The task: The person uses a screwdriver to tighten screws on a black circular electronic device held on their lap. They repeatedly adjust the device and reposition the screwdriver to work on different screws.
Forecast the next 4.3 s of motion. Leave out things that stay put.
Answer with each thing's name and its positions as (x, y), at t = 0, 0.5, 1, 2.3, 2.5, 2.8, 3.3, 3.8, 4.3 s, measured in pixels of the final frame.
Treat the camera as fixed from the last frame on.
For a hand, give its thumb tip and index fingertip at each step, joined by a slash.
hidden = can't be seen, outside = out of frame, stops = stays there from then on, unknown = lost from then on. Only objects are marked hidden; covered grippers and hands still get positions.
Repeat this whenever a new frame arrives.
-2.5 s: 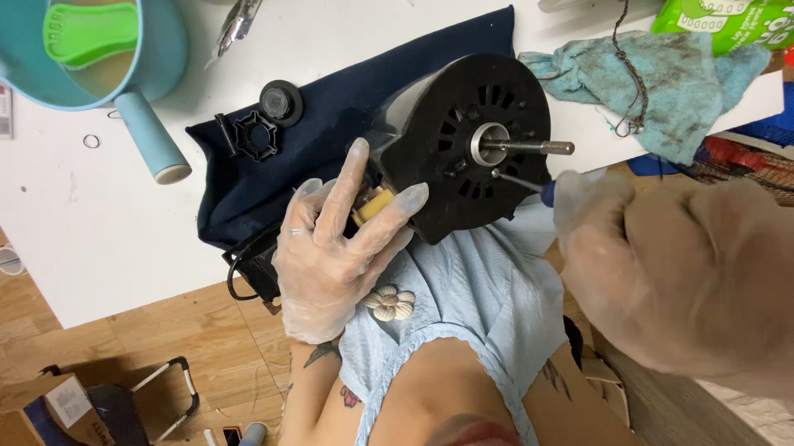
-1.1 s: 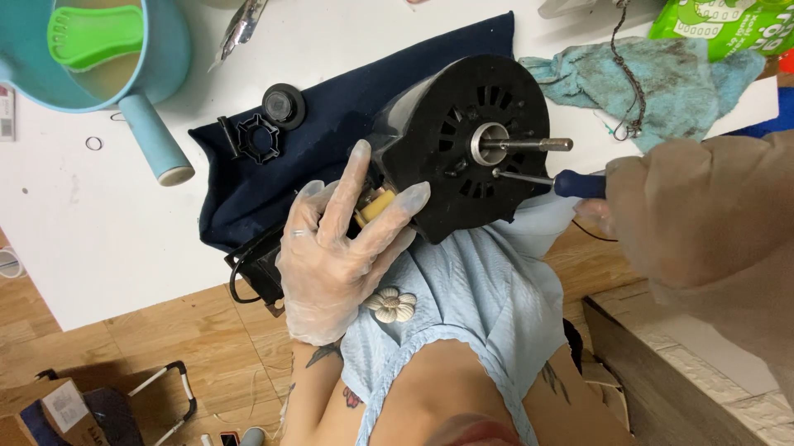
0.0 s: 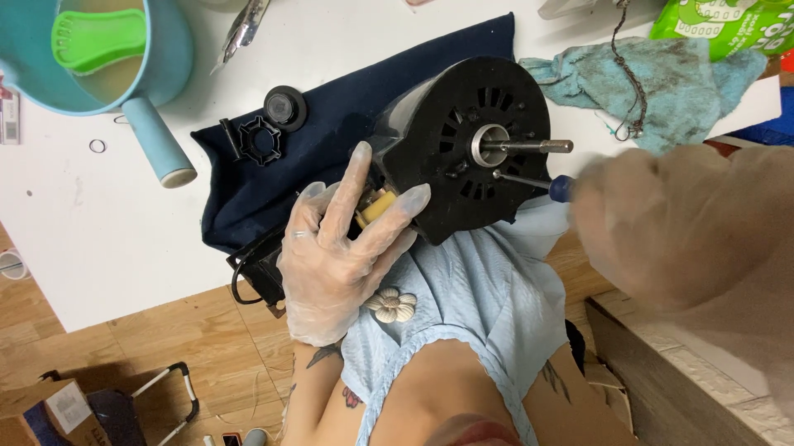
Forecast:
right hand: (672, 183)/(637, 201) (634, 165)/(601, 166) (655, 165)/(606, 167) (600, 171)/(654, 238) (671, 192)/(618, 177) (559, 191)/(658, 216) (639, 159)/(664, 230) (702, 198)/(659, 242) (577, 173)/(677, 204)

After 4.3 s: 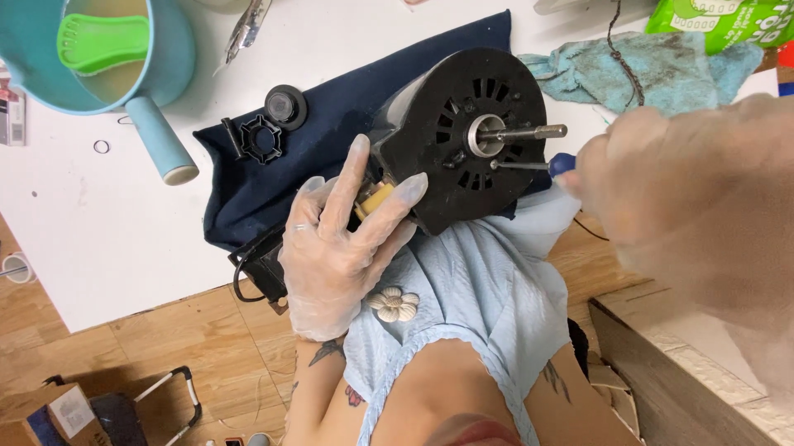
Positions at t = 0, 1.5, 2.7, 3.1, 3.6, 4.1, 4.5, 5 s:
blue-handled screwdriver: (569, 167) (581, 168) (573, 183) (562, 176) (583, 176) (567, 169) (547, 155) (580, 152)
right hand: (567, 164)/(665, 191) (586, 201)/(615, 148) (575, 196)/(636, 208) (648, 186)/(643, 189) (577, 197)/(596, 128) (681, 195)/(641, 204) (620, 155)/(601, 124) (574, 166)/(619, 176)

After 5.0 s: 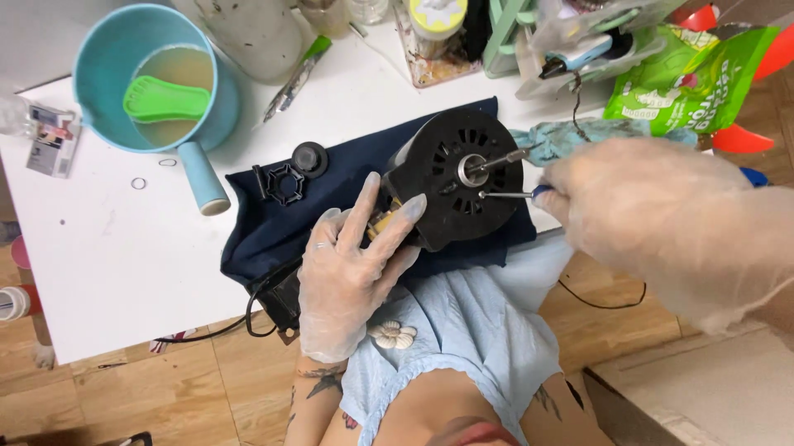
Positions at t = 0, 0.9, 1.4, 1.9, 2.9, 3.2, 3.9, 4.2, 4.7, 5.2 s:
black electric fan motor assembly: (440, 181) (441, 174) (461, 154) stops
blue-handled screwdriver: (547, 195) (553, 188) (567, 182) (587, 223) (575, 202) (580, 194) (569, 171) (571, 174) (575, 176) (569, 180)
left hand: (410, 240)/(418, 203) (410, 237)/(415, 199) (449, 273)/(401, 193) (575, 220)/(557, 180) (551, 200)/(556, 166) (558, 199)/(567, 166) (557, 180)/(554, 146) (539, 184)/(559, 148) (551, 178)/(557, 143) (571, 202)/(541, 155)
right hand: (543, 204)/(579, 215) (676, 246)/(591, 212) (643, 174)/(568, 204) (605, 246)/(576, 210) (554, 218)/(618, 186) (584, 235)/(609, 173) (540, 192)/(588, 147) (562, 192)/(577, 144) (543, 228)/(555, 176) (547, 204)/(584, 167)

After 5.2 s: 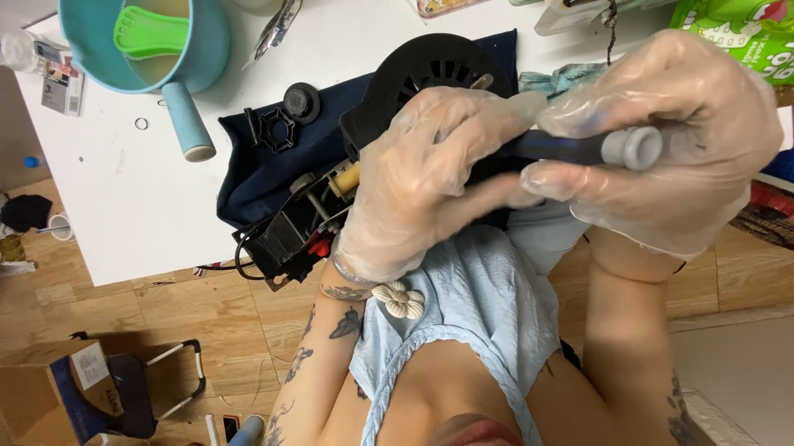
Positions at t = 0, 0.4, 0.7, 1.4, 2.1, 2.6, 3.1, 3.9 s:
black electric fan motor assembly: (395, 99) (395, 99) (395, 99) (395, 99) (395, 99) (426, 123) (424, 122) (429, 117)
blue-handled screwdriver: (548, 146) (553, 154) (554, 158) (567, 141) (551, 148) (565, 132) (583, 140) (611, 153)
left hand: (546, 175)/(514, 114) (512, 157)/(522, 122) (533, 175)/(528, 112) (538, 185)/(521, 120) (502, 173)/(451, 88) (477, 211)/(387, 69) (476, 206)/(372, 69) (487, 207)/(382, 65)
right hand: (520, 175)/(571, 131) (540, 172)/(554, 126) (537, 193)/(610, 134) (550, 183)/(560, 134) (519, 178)/(582, 127) (640, 134)/(604, 77) (607, 159)/(614, 150) (666, 180)/(708, 126)

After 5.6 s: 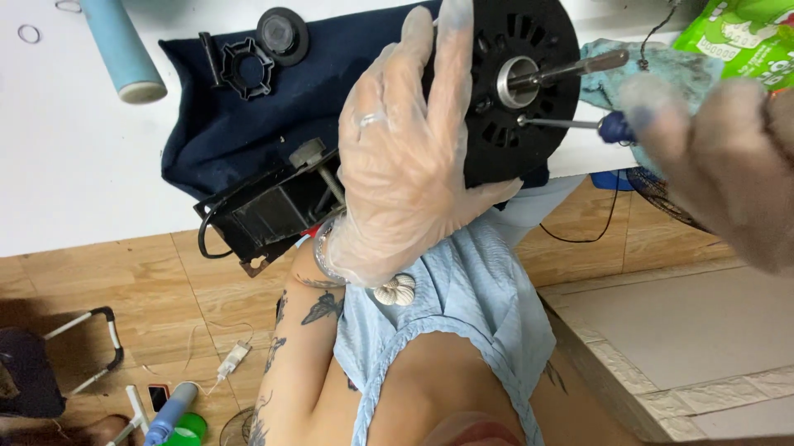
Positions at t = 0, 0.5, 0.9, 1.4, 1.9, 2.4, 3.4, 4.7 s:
black electric fan motor assembly: (491, 99) (500, 87) (497, 84) (497, 85) (507, 65) (499, 90) (499, 87) (504, 96)
blue-handled screwdriver: (627, 128) (605, 129) (602, 137) (595, 137) (586, 152) (602, 144) (588, 146) (629, 145)
left hand: (512, 181)/(455, 10) (517, 180)/outside (515, 182)/(470, 7) (515, 184)/(470, 6) (583, 139)/outside (515, 183)/(468, 8) (519, 173)/(464, 17) (522, 187)/(473, 14)
right hand: (707, 126)/(657, 93) (708, 119)/(678, 139) (697, 134)/(680, 166) (693, 174)/(680, 191) (678, 190)/(666, 216) (730, 223)/(681, 174) (669, 184)/(650, 180) (670, 167)/(686, 131)

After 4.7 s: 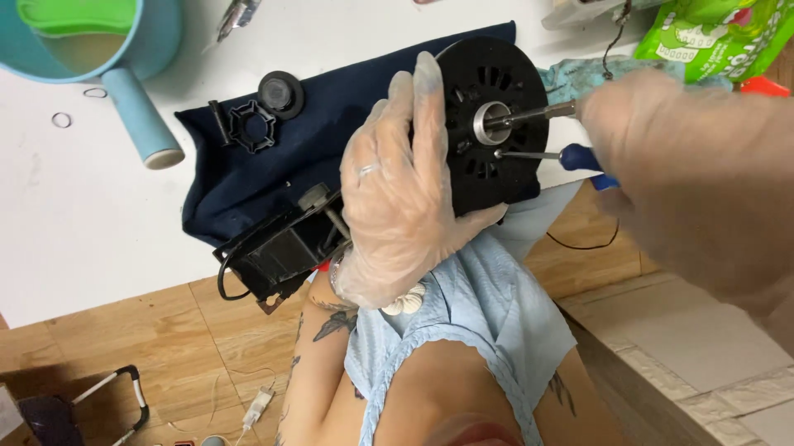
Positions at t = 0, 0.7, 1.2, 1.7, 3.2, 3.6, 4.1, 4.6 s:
black electric fan motor assembly: (466, 131) (465, 128) (469, 132) (466, 125) (458, 116) (467, 124) (459, 117) (468, 128)
blue-handled screwdriver: (586, 159) (573, 168) (562, 161) (597, 155) (585, 178) (582, 148) (584, 161) (574, 158)
left hand: (501, 206)/(424, 73) (503, 195)/(419, 70) (498, 208)/(424, 73) (497, 196)/(422, 70) (526, 160)/(409, 66) (536, 171)/(417, 69) (521, 163)/(410, 64) (513, 191)/(424, 71)
right hand: (624, 174)/(632, 141) (570, 163)/(634, 210) (611, 161)/(598, 129) (591, 166)/(615, 165) (576, 176)/(632, 209) (606, 150)/(569, 120) (579, 168)/(607, 183) (589, 153)/(606, 137)

